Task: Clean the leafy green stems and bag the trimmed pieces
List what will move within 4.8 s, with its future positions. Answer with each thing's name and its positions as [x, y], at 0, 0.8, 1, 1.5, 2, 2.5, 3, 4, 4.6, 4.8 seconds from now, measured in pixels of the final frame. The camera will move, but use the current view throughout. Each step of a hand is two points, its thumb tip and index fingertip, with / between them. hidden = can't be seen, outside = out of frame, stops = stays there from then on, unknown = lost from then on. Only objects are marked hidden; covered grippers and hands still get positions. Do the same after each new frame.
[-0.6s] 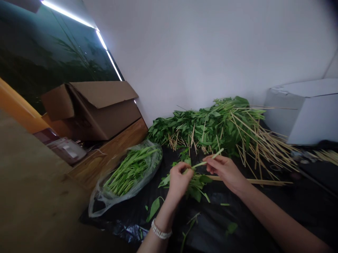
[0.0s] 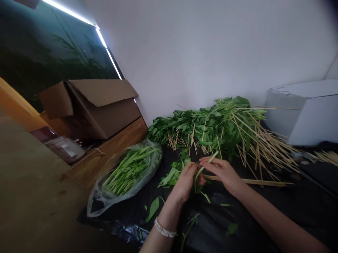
leafy green stem: [201, 170] [199, 163] [202, 162] [216, 158] [209, 166] [194, 186] hidden hidden hidden hidden
thin green stalk scrap: [189, 229] [189, 229] [189, 229] [189, 229] [186, 237] [185, 212] hidden hidden hidden hidden
left hand: [198, 164]/[199, 168] [196, 161]/[194, 164] [199, 161]/[197, 165] [165, 147]/[168, 142] [199, 218]/[191, 209] [188, 186]/[189, 183] [152, 187]/[154, 190] outside unknown
right hand: [202, 164]/[201, 164] [205, 158]/[200, 160] [207, 156]/[202, 160] [216, 150]/[214, 158] [207, 158]/[207, 166] [193, 190]/[184, 176] [191, 199]/[183, 187] [192, 205]/[186, 202] [193, 212]/[187, 208] [193, 213]/[187, 210]

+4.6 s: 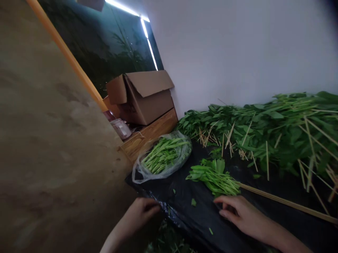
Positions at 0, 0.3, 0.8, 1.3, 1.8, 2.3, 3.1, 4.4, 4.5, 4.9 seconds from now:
bunch of leafy green stems: hidden hidden [162, 144] [161, 137] [148, 134] [166, 139] [199, 147] stops
right hand: [221, 211]/[214, 204] [221, 212]/[213, 206] [221, 210]/[213, 205] [220, 210]/[213, 205] [220, 210]/[213, 205] [219, 210]/[213, 205] [220, 210]/[213, 205] [245, 175]/[235, 168] [244, 175]/[235, 169] [264, 163]/[261, 162]

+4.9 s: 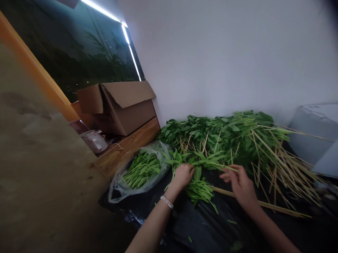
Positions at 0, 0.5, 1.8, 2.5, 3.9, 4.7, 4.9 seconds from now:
leafy green stem: [212, 164] [230, 169] [214, 177] [212, 180] [210, 184] stops
handful of plucked green leaves: hidden hidden hidden hidden hidden [183, 191] [191, 201]
left hand: [194, 170]/[195, 170] [189, 162]/[191, 163] [199, 180]/[200, 180] [192, 169]/[191, 168] [201, 188]/[205, 188] [189, 168]/[191, 172] [205, 181]/[203, 183]
right hand: [230, 170]/[228, 168] [252, 162]/[251, 162] [225, 170]/[223, 174] [224, 173]/[223, 177] [215, 183]/[215, 182] stops

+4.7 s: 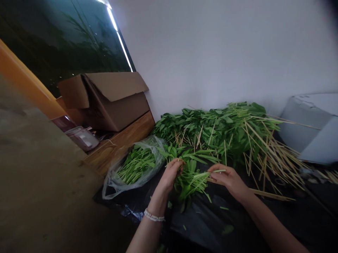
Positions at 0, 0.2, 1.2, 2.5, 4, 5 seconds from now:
handful of plucked green leaves: [177, 184] [185, 193] [174, 184] [186, 197] [183, 201] [165, 188]
left hand: [183, 162]/[185, 165] [199, 173]/[197, 175] [178, 163]/[179, 166] [196, 177]/[197, 180] [199, 180]/[199, 187] [172, 163]/[173, 165]
right hand: [211, 174]/[209, 173] [210, 175]/[207, 174] [211, 169]/[208, 169] [204, 176]/[204, 184] [204, 183]/[198, 184] [193, 210]/[195, 219]

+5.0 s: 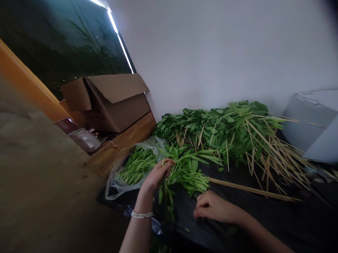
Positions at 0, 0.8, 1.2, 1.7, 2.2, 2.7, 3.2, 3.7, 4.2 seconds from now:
handful of plucked green leaves: [166, 188] [166, 177] [188, 180] [195, 187] [165, 177] [160, 175] [182, 174] [183, 174] [165, 177]
long leafy green stem: [200, 155] [194, 156] [204, 161] [209, 170] [213, 149] [212, 158] [207, 165] [204, 166] [203, 164]
left hand: [173, 163]/[174, 165] [170, 163]/[169, 162] [197, 172]/[199, 170] [206, 185]/[206, 185] [177, 179]/[177, 179] [176, 173]/[177, 175] [189, 168]/[192, 167] [187, 171]/[191, 170] [166, 157]/[166, 158]
right hand: [194, 210]/[197, 219] [196, 195]/[196, 203] [210, 173]/[205, 165] [217, 175]/[207, 168] [234, 158]/[230, 153] [230, 159]/[227, 156] [222, 165]/[218, 162] [218, 167]/[213, 164] [222, 163]/[217, 162]

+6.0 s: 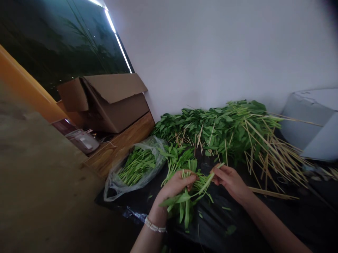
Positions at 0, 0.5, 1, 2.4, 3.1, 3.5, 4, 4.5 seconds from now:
handful of plucked green leaves: [184, 197] [188, 198] [172, 183] [203, 221] hidden hidden hidden hidden
long leafy green stem: [206, 183] [207, 179] [217, 165] hidden hidden hidden hidden hidden
leafy green stem: hidden hidden hidden hidden hidden [171, 170] [180, 155] [209, 157]
left hand: [197, 177]/[199, 180] [202, 187]/[203, 188] [169, 163]/[169, 164] [205, 214]/[218, 216] [157, 228]/[157, 225] [163, 184]/[164, 184] [180, 166]/[183, 161] [211, 190]/[216, 183]
right hand: [212, 169]/[212, 174] [208, 172]/[209, 177] [222, 162]/[221, 164] [217, 168]/[213, 168] [215, 170]/[211, 171] [215, 170]/[211, 171] [210, 171]/[211, 163] [222, 162]/[219, 159]

